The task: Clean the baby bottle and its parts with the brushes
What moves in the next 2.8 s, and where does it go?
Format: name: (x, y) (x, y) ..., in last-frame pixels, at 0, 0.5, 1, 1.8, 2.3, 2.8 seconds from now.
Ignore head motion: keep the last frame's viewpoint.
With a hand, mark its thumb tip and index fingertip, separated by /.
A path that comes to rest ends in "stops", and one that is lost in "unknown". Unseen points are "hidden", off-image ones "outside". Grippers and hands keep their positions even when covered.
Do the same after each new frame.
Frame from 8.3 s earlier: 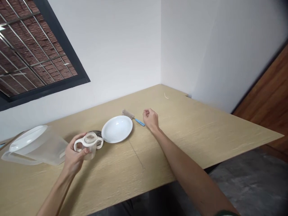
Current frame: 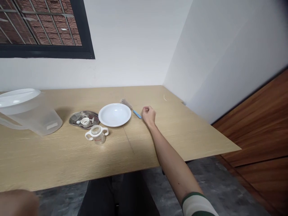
right hand: (144, 108)/(143, 109) (144, 108)/(143, 109) (145, 107)/(144, 108) (141, 103)/(143, 109) (139, 106)/(143, 112) (140, 105)/(143, 111)

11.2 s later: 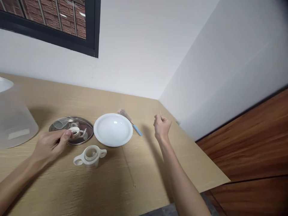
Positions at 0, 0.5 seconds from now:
left hand: (71, 134)/(72, 139) (68, 129)/(59, 140)
right hand: (156, 117)/(161, 124) (152, 126)/(155, 132)

